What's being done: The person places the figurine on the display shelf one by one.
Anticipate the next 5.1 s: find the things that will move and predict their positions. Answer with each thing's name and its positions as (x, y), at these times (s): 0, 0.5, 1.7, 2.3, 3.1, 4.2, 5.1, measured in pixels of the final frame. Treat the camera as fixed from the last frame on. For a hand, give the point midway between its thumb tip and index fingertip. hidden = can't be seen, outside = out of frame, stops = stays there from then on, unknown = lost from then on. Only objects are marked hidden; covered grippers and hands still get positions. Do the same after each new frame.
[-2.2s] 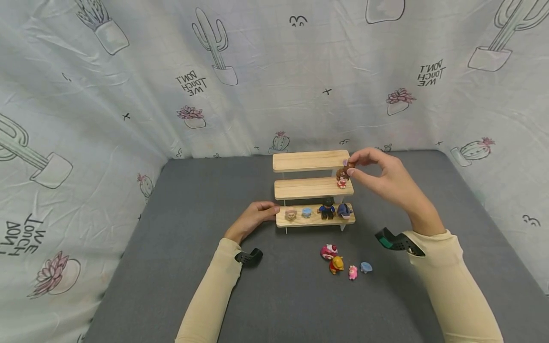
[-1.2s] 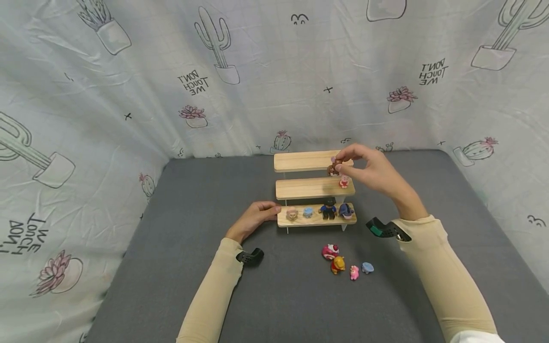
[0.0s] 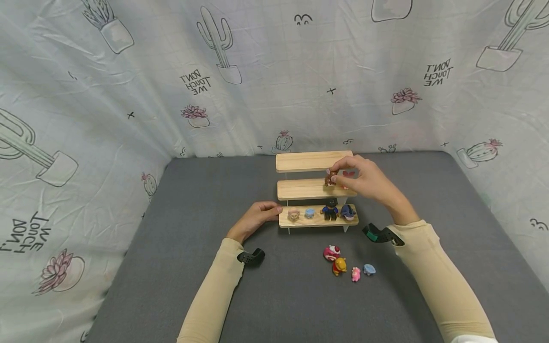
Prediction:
right hand: (331, 175) (330, 177) (327, 181) (331, 176) (342, 170) (340, 217) (350, 244)

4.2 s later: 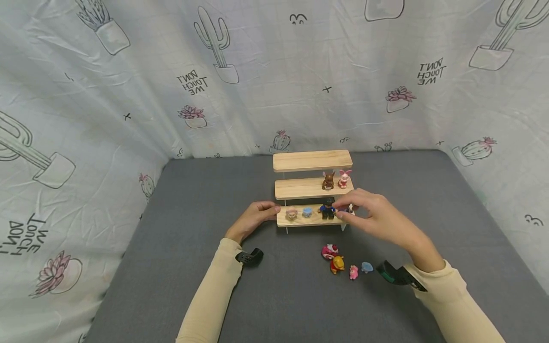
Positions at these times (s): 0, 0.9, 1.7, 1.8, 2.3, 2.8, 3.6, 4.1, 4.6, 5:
yellow Winnie the Pooh figurine: (337, 265) (337, 265) (337, 265) (337, 265) (337, 265) (337, 265) (337, 265) (337, 265) (336, 256) (334, 246)
right hand: (336, 215) (346, 242) (341, 260) (341, 261) (339, 263) (340, 263) (333, 267) (334, 263) (334, 255) (332, 244)

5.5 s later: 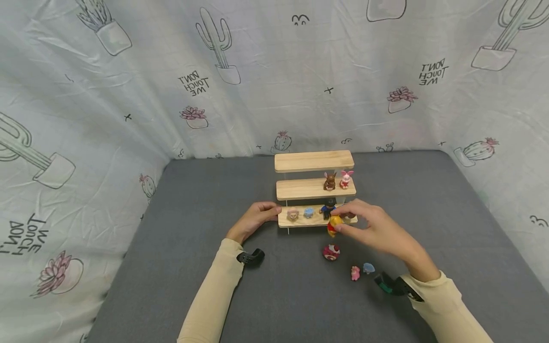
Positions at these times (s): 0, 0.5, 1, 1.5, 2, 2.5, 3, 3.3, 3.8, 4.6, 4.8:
yellow Winnie the Pooh figurine: (334, 226) (333, 206) (331, 189) (325, 177) (320, 166) (312, 165) (308, 172) (308, 176) (311, 179) stops
right hand: (334, 225) (333, 203) (332, 185) (325, 173) (319, 161) (311, 162) (306, 168) (306, 171) (307, 175) stops

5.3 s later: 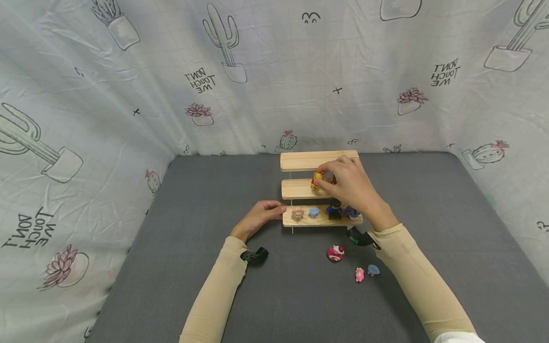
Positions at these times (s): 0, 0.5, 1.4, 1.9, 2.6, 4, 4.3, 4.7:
magenta bear figurine with white hat: (335, 253) (335, 253) (335, 253) (335, 253) (335, 253) (330, 254) (328, 254) (322, 253)
right hand: (313, 179) (317, 177) (335, 195) (333, 220) (329, 239) (329, 257) (327, 257) (321, 256)

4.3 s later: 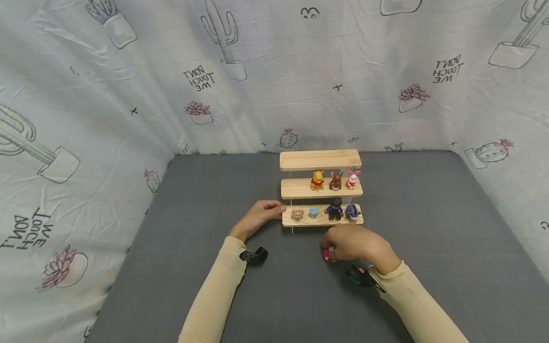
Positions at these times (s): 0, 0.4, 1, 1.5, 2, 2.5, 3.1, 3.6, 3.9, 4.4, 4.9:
magenta bear figurine with white hat: (328, 254) (322, 253) (318, 250) (313, 247) (309, 242) (308, 233) (312, 215) (307, 193) (302, 184) (299, 177) (296, 176)
right hand: (326, 257) (321, 256) (316, 254) (309, 251) (305, 246) (306, 236) (310, 218) (304, 195) (300, 187) (296, 181) (293, 179)

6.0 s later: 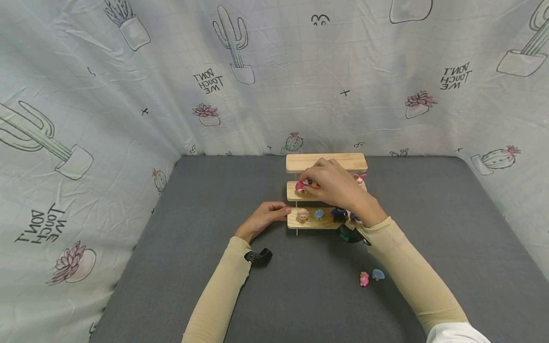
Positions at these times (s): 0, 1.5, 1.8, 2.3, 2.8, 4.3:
right hand: (297, 189) (300, 186) (300, 186) (302, 195) (330, 214) (371, 266)

